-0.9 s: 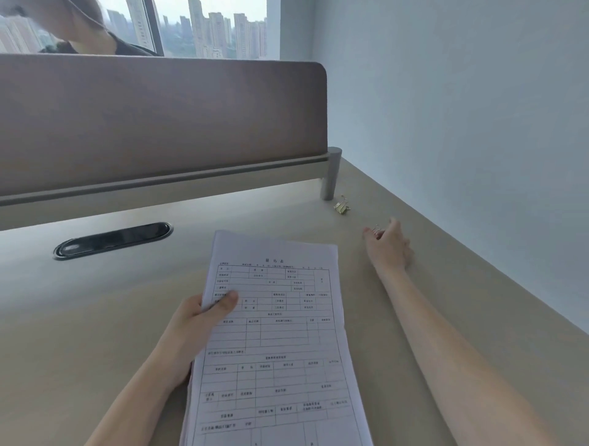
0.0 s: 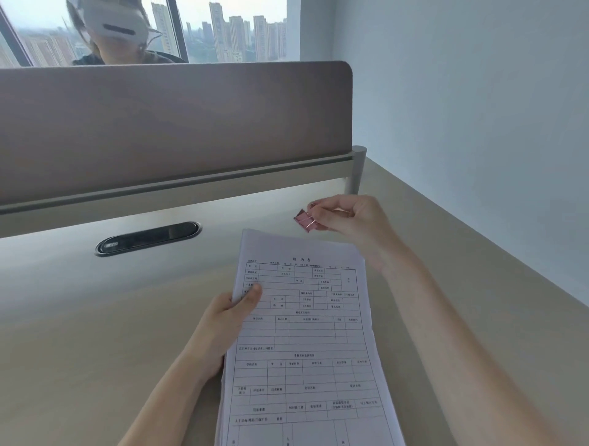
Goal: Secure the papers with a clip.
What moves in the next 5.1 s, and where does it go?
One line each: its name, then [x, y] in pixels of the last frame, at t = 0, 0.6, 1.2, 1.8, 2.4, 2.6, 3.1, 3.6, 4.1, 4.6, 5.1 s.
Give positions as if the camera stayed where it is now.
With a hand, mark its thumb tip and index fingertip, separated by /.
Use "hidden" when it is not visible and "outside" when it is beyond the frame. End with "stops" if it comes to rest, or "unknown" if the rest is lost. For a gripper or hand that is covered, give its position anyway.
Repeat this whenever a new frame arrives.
stack of printed forms: [306, 345] [304, 332] [308, 335] [302, 331] [303, 328] [303, 328] [304, 339] stops
pink binder clip: [306, 220] [280, 231] [285, 246] [261, 237] [261, 236] [261, 236] [276, 241] stops
yellow binder clip: [364, 207] [364, 207] [364, 207] [363, 206] [362, 206] [357, 207] [332, 222] [320, 239] [326, 237] stops
left hand: [259, 286]/[277, 295] [261, 288]/[279, 296] [265, 292]/[282, 303] [254, 282]/[271, 289] [260, 287]/[270, 289] [263, 294]/[269, 292] [266, 299]/[273, 295] stops
right hand: [313, 216]/[310, 212] [281, 227]/[282, 229] [286, 237]/[285, 239] [333, 212]/[330, 215] [366, 196]/[366, 204] [361, 201]/[358, 208] [330, 210]/[326, 214] [319, 236]/[318, 233] [328, 231]/[323, 231] [330, 229]/[326, 227] [333, 234]/[330, 229]

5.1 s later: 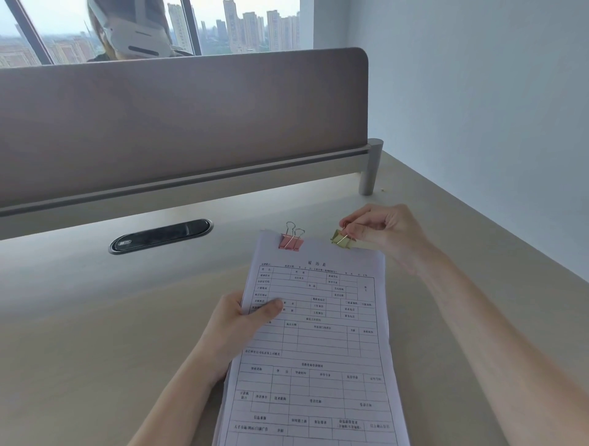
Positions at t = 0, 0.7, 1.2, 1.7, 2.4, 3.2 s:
stack of printed forms: [311, 342] [311, 346] [311, 346] [311, 344] [359, 317] [406, 253]
pink binder clip: [291, 242] [299, 247] [293, 243] [287, 242] [322, 218] [354, 198]
yellow binder clip: [341, 239] [348, 255] [344, 253] [338, 250] [377, 221] [394, 191]
left hand: [278, 304]/[285, 300] [276, 304]/[288, 302] [277, 304]/[286, 299] [275, 300]/[283, 297] [315, 268]/[321, 267] [346, 215]/[342, 234]
right hand: [347, 232]/[343, 227] [349, 246]/[346, 247] [343, 242]/[335, 240] [348, 253]/[343, 251] [392, 232]/[380, 244] [432, 206]/[439, 223]

